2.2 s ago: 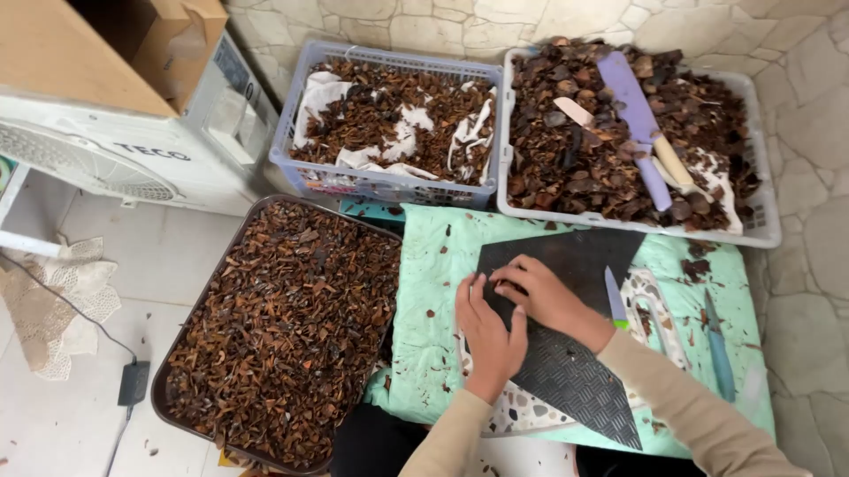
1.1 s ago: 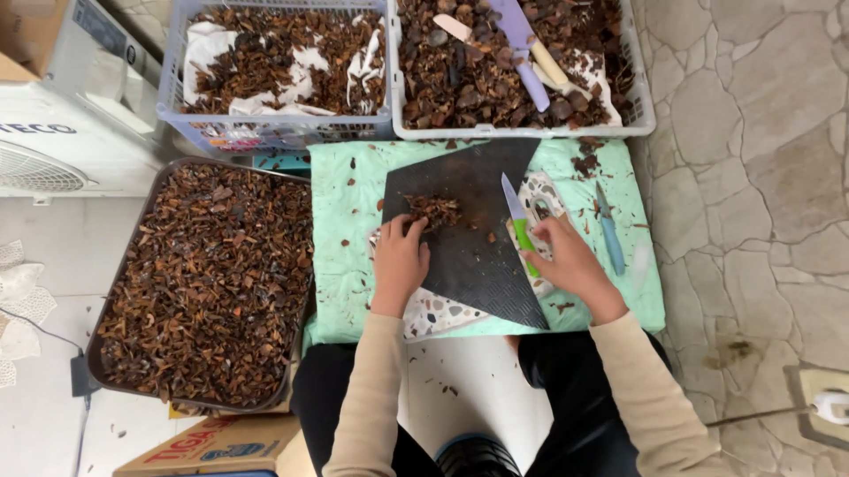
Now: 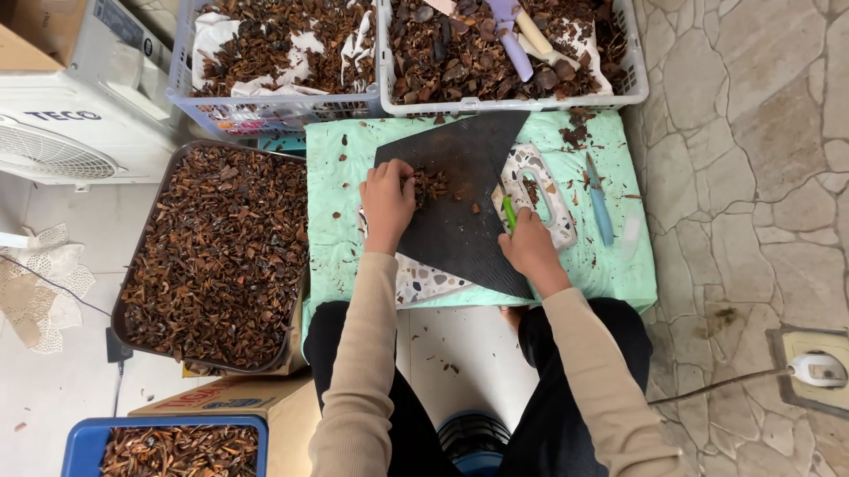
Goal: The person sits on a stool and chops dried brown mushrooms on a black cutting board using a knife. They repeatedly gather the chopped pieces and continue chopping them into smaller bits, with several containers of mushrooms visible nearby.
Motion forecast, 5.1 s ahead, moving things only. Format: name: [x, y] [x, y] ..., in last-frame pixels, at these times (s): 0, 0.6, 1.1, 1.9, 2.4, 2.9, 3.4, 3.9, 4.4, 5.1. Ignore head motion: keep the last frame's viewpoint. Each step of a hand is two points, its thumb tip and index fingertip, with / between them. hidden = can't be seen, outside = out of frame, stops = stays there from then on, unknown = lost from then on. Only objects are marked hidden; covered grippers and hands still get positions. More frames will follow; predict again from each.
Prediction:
green-handled knife: [508, 207] [525, 210] [517, 225] [494, 231] [488, 236] [472, 256] [460, 257] [461, 249] [472, 256] [463, 256]
left hand: [410, 180]/[408, 176] [436, 194]/[435, 196] [440, 248]/[441, 235] [447, 231]/[442, 216] [446, 242]/[432, 226] [451, 268]/[438, 232] [446, 267]/[436, 236] [454, 274]/[437, 235] [452, 285]/[438, 237] [440, 278]/[438, 237]
right hand: [505, 233]/[520, 221] [530, 239]/[538, 237] [523, 259]/[528, 261] [503, 248]/[499, 252] [499, 246]/[499, 257] [477, 269]/[479, 269] [458, 267]/[468, 269] [461, 260]/[472, 261] [473, 269]/[483, 277] [462, 266]/[473, 269]

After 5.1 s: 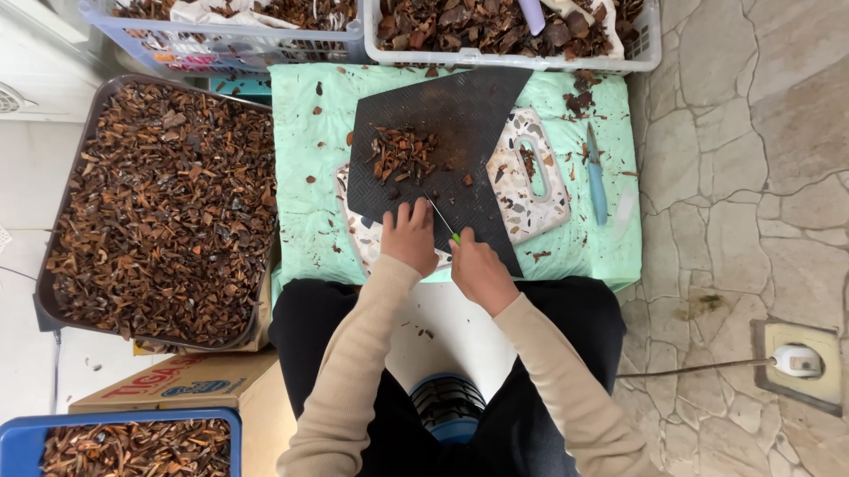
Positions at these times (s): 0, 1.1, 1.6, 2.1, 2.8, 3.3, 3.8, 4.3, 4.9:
green-handled knife: [450, 229] [452, 235] [454, 238] [447, 242] [461, 215] [456, 212] [474, 199] [480, 197] [456, 226]
left hand: [427, 255]/[426, 209] [426, 256]/[427, 212] [418, 252]/[426, 210] [423, 249]/[426, 214] [413, 233]/[413, 195] [419, 229]/[425, 183] [390, 182]/[396, 173] [387, 174]/[383, 165] [417, 217]/[417, 209]
right hand: [454, 245]/[464, 247] [453, 253]/[465, 261] [456, 255]/[466, 266] [449, 260]/[464, 261] [464, 235]/[465, 246] [461, 228]/[466, 249] [485, 212]/[476, 228] [489, 209]/[482, 229] [469, 244]/[471, 255]

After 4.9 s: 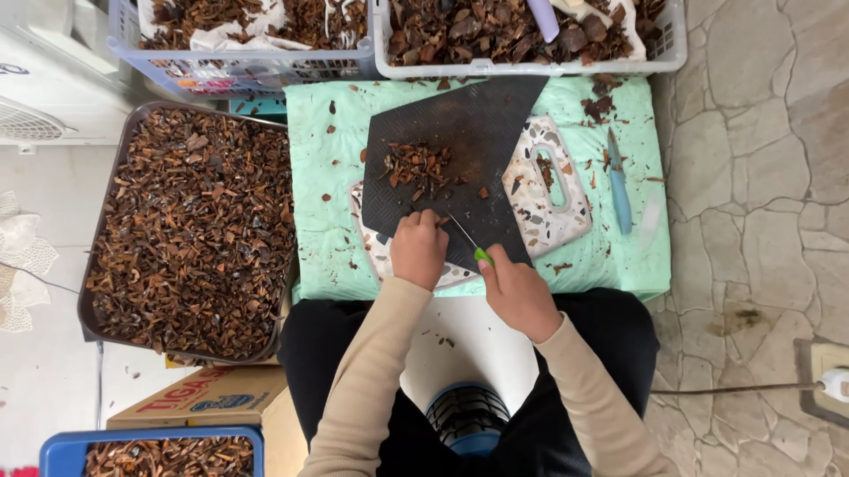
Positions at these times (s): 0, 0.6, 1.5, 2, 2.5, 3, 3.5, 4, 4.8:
green-handled knife: [472, 244] [466, 251] [477, 244] [466, 252] [466, 251] [469, 241] [478, 233] [469, 248] [461, 257]
reddish-brown dried mushroom piece: [442, 220] [441, 221] [429, 227] [426, 228] [424, 229] [423, 225] hidden hidden hidden
right hand: [485, 263]/[488, 273] [479, 276]/[486, 268] [482, 262]/[492, 273] [473, 265]/[483, 283] [474, 266]/[484, 276] [470, 256]/[482, 264] [482, 250]/[490, 261] [479, 260]/[488, 274] [467, 275]/[479, 277]

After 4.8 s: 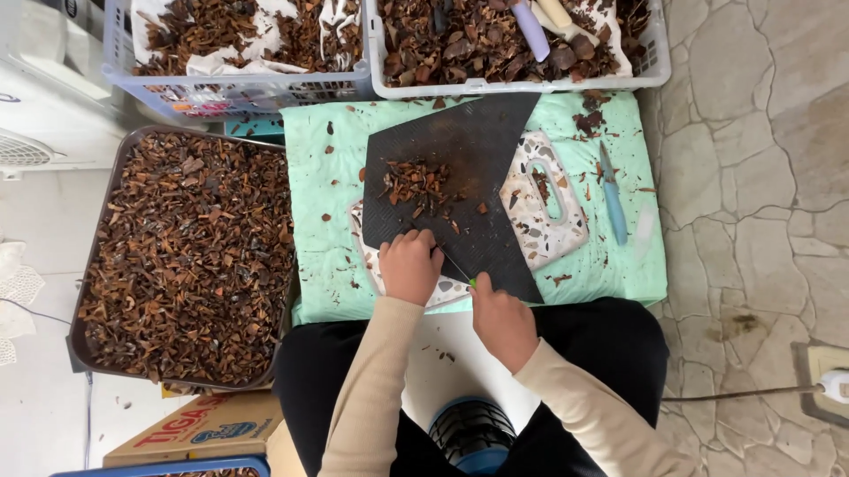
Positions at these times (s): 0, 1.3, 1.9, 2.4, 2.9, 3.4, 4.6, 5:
green-handled knife: [464, 274] [461, 272] [471, 266] [469, 253] [479, 262] [462, 272] [457, 262] [464, 263]
left hand: [433, 253]/[429, 250] [431, 258]/[430, 254] [427, 238]/[428, 237] [419, 217]/[413, 214] [429, 254]/[431, 247] [431, 248]/[427, 245] stops
right hand: [471, 292]/[483, 293] [468, 289]/[476, 289] [479, 282]/[485, 292] [477, 270]/[485, 276] [487, 279]/[495, 288] [469, 288]/[477, 289] [460, 277]/[472, 282] [470, 278]/[480, 286]

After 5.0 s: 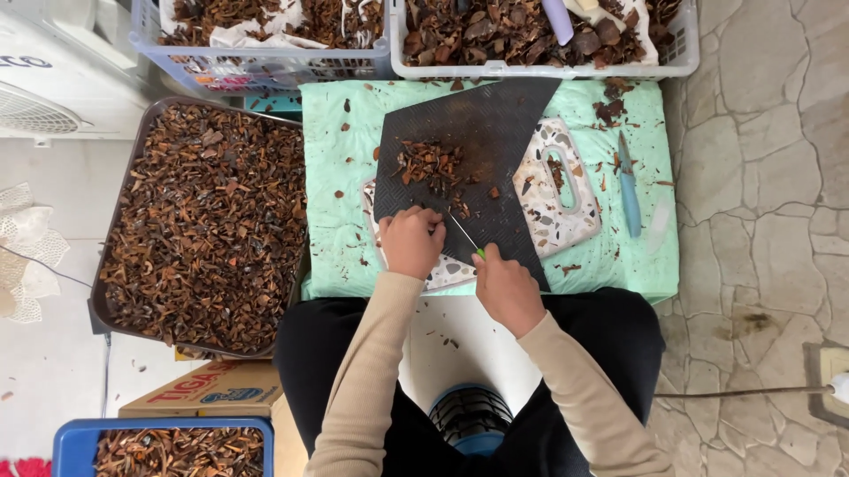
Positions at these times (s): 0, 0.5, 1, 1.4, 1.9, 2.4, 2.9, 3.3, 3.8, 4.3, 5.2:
green-handled knife: [472, 242] [468, 252] [466, 252] [470, 249] [474, 255] [471, 256] [468, 254] [474, 249] [495, 225] [495, 220] [492, 265]
left hand: [438, 226]/[437, 221] [442, 231]/[442, 228] [440, 232]/[441, 230] [447, 236]/[443, 232] [469, 279]/[442, 231] [474, 280]/[442, 231] [469, 278]/[443, 230] [474, 275]/[443, 225] [433, 187]/[440, 170] [439, 181]/[437, 181] [442, 242]/[434, 233]
right hand: [477, 258]/[487, 267] [471, 267]/[481, 278] [470, 268]/[482, 278] [474, 261]/[486, 275] [478, 264]/[491, 281] [474, 264]/[483, 283] [471, 263]/[481, 279] [476, 260]/[492, 271] [497, 242]/[504, 251] [497, 241]/[501, 246] [498, 285]/[500, 295]

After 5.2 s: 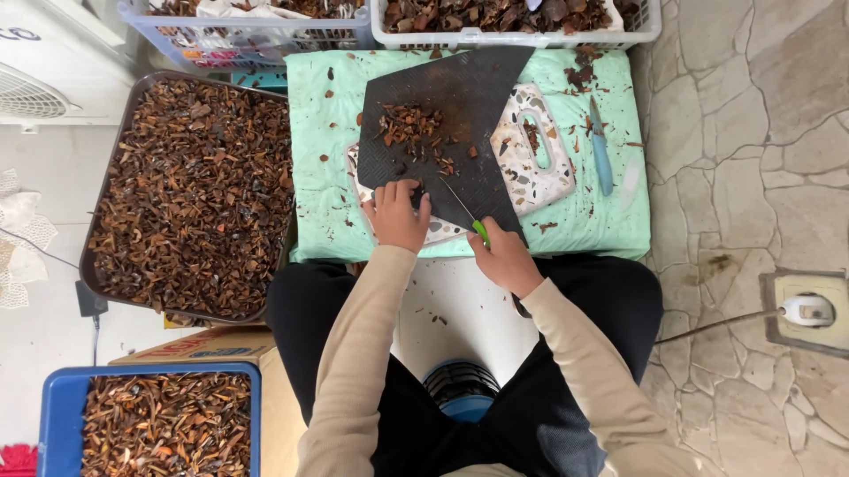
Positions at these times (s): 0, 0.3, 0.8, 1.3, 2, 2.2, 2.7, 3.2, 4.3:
green-handled knife: [471, 217] [467, 218] [461, 219] [457, 221] [462, 223] [457, 224] [454, 218] stops
left hand: [423, 198]/[415, 189] [431, 200]/[432, 197] [432, 198]/[432, 197] [431, 198]/[431, 199] [430, 201]/[431, 199] [430, 200]/[430, 198] [430, 202]/[430, 199] [427, 201]/[428, 199] [376, 156]/[374, 138]
right hand: [476, 236]/[479, 246] [472, 232]/[475, 244] [468, 231]/[473, 246] [459, 234]/[471, 239] [465, 234]/[474, 245] [462, 238]/[471, 245] [457, 230]/[466, 235] [463, 234]/[470, 241] [456, 232]/[467, 244]

